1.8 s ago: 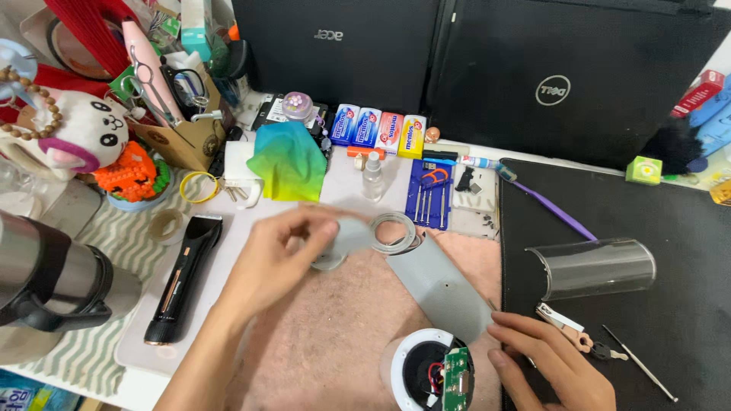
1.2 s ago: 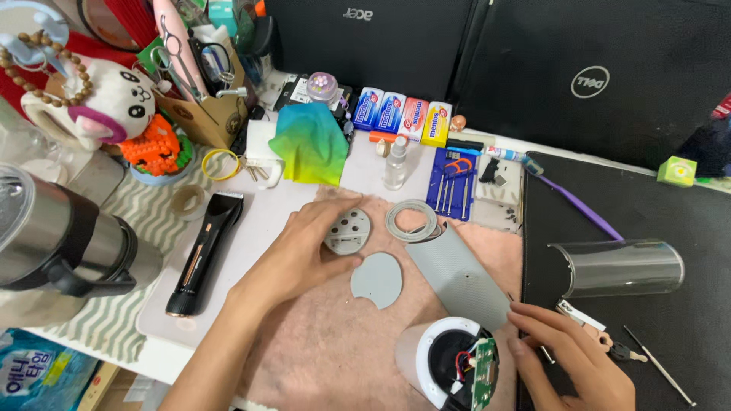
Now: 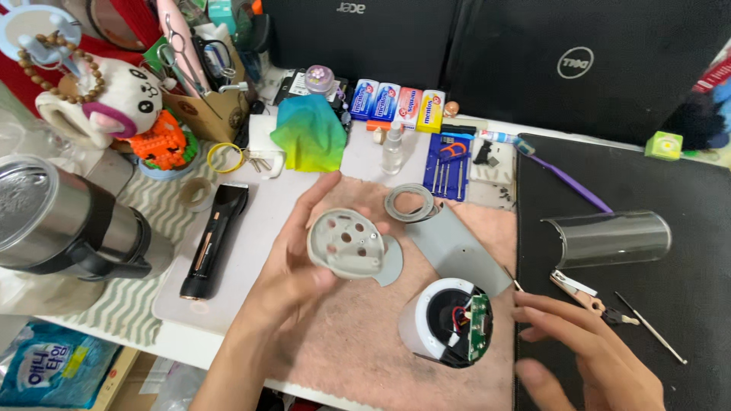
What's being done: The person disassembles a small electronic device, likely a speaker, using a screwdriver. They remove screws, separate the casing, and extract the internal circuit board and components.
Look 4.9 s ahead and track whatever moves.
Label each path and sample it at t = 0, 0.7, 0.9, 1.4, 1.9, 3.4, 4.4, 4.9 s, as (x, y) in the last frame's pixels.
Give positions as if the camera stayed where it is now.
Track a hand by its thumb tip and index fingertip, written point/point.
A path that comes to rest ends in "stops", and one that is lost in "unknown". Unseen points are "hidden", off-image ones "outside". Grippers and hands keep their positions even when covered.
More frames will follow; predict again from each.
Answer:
round gray cap with holes: (346, 244) (388, 311) (399, 310) (407, 304) (396, 284) (398, 254) (405, 288) (414, 294)
green circuit board: (479, 324) (477, 327) (477, 330) (459, 326) (466, 320) stops
left hand: (332, 278)/(339, 175) (387, 383)/(358, 208) (397, 379)/(372, 217) (417, 372)/(389, 234) (416, 353)/(371, 223) (389, 239)/(404, 207) (407, 280)/(424, 229) (415, 278)/(427, 227)
right hand: (520, 356)/(523, 313) (458, 363)/(483, 300) (477, 363)/(480, 306) (450, 365)/(481, 314) (460, 363)/(498, 310) (455, 360)/(491, 313) (452, 360)/(490, 318) (477, 345)/(497, 314)

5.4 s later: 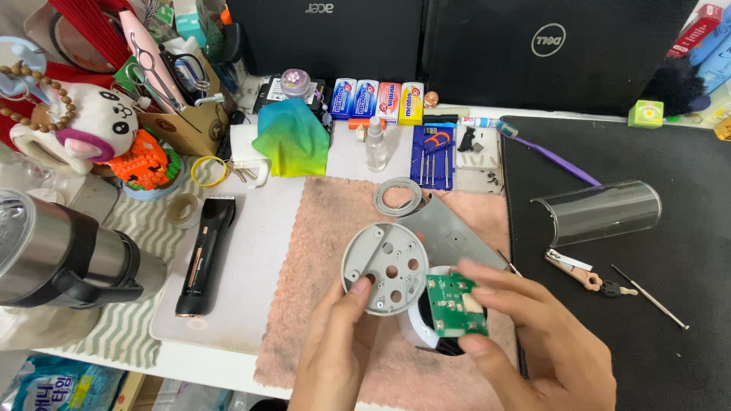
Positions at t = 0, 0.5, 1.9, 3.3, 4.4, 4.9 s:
round gray cap with holes: (385, 269) (397, 253) (409, 308) (339, 336) (339, 336) (354, 323)
green circuit board: (456, 305) (465, 298) (472, 292) (477, 297) (535, 272) (545, 295)
left hand: (385, 246)/(398, 200) (384, 264)/(415, 229) (453, 313)/(422, 237) (467, 316)/(464, 318) (459, 314)/(455, 298) (360, 321)/(350, 274)
right hand: (497, 327)/(492, 301) (501, 307)/(483, 287) (492, 307)/(480, 291) (485, 302)/(478, 283) (548, 283)/(511, 271) (572, 304)/(532, 312)

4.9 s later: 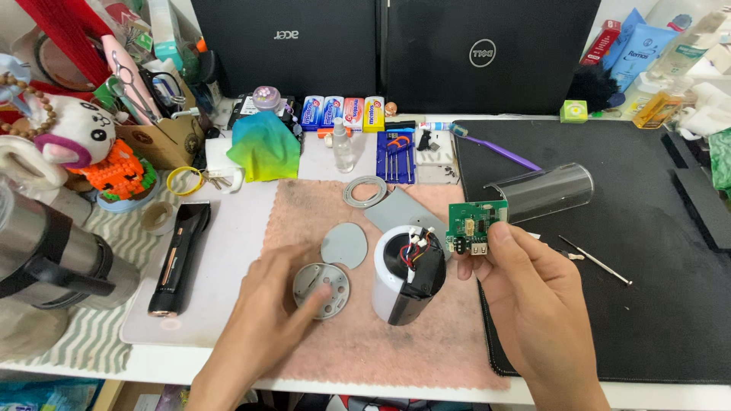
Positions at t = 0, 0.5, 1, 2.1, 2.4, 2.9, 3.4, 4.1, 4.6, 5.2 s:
round gray cap with holes: (321, 290) (307, 295) (374, 391) (453, 392) (450, 386) (449, 383) (455, 380) (454, 379) (463, 395) outside
green circuit board: (476, 226) (494, 286) (475, 378) (462, 383) (460, 380) (452, 373) (454, 371) (454, 369) (464, 385) outside
left hand: (327, 290)/(317, 250) (322, 327)/(304, 255) (386, 386)/(378, 307) (447, 395)/(446, 333) (431, 366)/(437, 327) (435, 356)/(454, 324) (438, 367)/(459, 323) (446, 359)/(463, 330) (459, 396)/(474, 340) outside/(476, 378)
right hand: (498, 230)/(468, 242) (515, 289)/(492, 270) (496, 390)/(485, 345) (484, 389)/(485, 363) (480, 383)/(489, 354) (468, 380)/(472, 358) (480, 368)/(471, 348) (491, 371)/(489, 344) (493, 394)/(483, 343) outside/(482, 371)

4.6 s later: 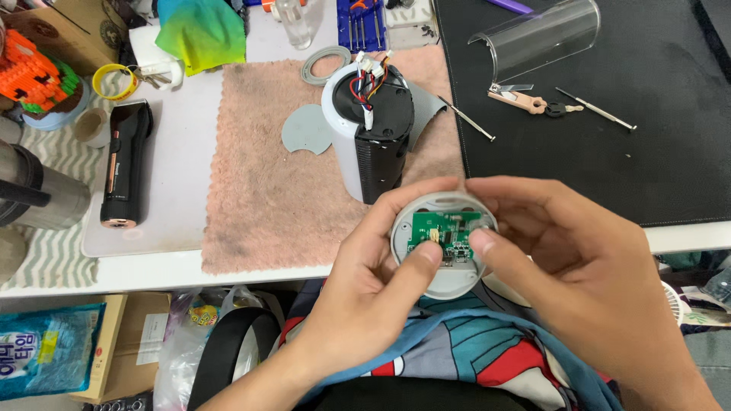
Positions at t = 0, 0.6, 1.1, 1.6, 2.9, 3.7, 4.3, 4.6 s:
round gray cap with holes: (443, 244) (445, 265) (436, 248) (438, 248) (406, 183) (424, 194) stops
green circuit board: (444, 236) (449, 261) (436, 238) (439, 238) (405, 178) (423, 188) stops
white and black cylindrical speaker body: (369, 134) (369, 134) (369, 134) (369, 134) outside (665, 17) stops
curved gray casing panel: (425, 108) (425, 108) (425, 108) (425, 108) (425, 108) (425, 108) (412, 61) (279, 73)
silver precision screwdriver: (595, 108) (595, 108) (595, 108) (595, 108) (595, 108) (592, 111) (615, 153) (654, 123)
left hand: (439, 245)/(455, 186) (439, 275)/(457, 221) (432, 238)/(446, 185) (433, 234)/(448, 188) (431, 217)/(404, 149) (422, 137)/(420, 105) (378, 108)/(427, 27) (275, 115)/(282, 36)
right hand: (479, 242)/(468, 191) (465, 271)/(465, 217) (472, 244)/(452, 194) (469, 242)/(450, 198) outside (621, 121)/(620, 117) (609, 146)/(595, 153) (659, 108)/(627, 114)

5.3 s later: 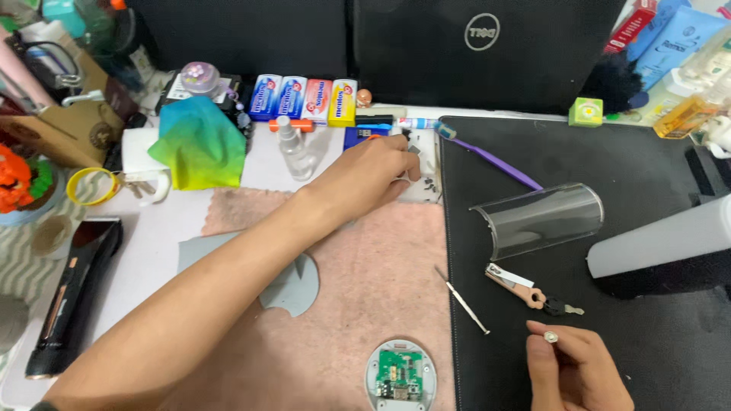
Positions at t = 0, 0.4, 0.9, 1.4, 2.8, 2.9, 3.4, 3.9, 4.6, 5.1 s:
silver precision screwdriver: (549, 339) (540, 345) (536, 344) (536, 341) outside outside outside (449, 399) (419, 356) (415, 355)
left hand: (404, 183)/(414, 179) (426, 186)/(423, 182) (414, 167)/(412, 171) (389, 137)/(395, 145) (427, 344)/(425, 344) (423, 377)/(419, 383) outside (391, 389)/(386, 385) (379, 370)/(392, 365) outside/(400, 361)
right hand: (538, 331)/(531, 329) (528, 337)/(517, 333) (525, 338)/(517, 331) (524, 334)/(516, 329) outside/(543, 407) outside outside (443, 399)/(438, 393) (414, 366)/(407, 353) (412, 366)/(407, 351)

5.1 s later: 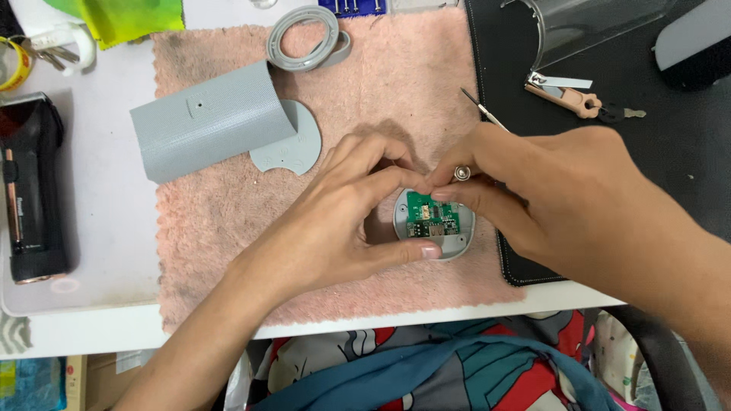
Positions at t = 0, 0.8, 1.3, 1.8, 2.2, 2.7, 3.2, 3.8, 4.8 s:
round gray cap with holes: (434, 223) (435, 220) (436, 221) (435, 222) (428, 225) (433, 233) (402, 207) (411, 215) (429, 210)
green circuit board: (433, 215) (434, 213) (434, 215) (433, 215) (427, 218) (428, 229) (398, 206) (402, 214) (430, 215)
silver precision screwdriver: (452, 179) hidden hidden (437, 151) (471, 64) outside outside outside (441, 126)
left hand: (437, 259)/(434, 192) (444, 255)/(444, 190) (444, 255)/(435, 194) (444, 255)/(440, 192) (430, 279)/(430, 189) (425, 286)/(452, 208) (425, 252)/(409, 128) (402, 229)/(421, 146) (456, 276)/(384, 170)
right hand: (451, 190)/(443, 174) (506, 166)/(454, 173) (496, 166)/(458, 183) (486, 156)/(475, 190) (463, 179)/(482, 183) outside outside outside (449, 129)/(433, 122)

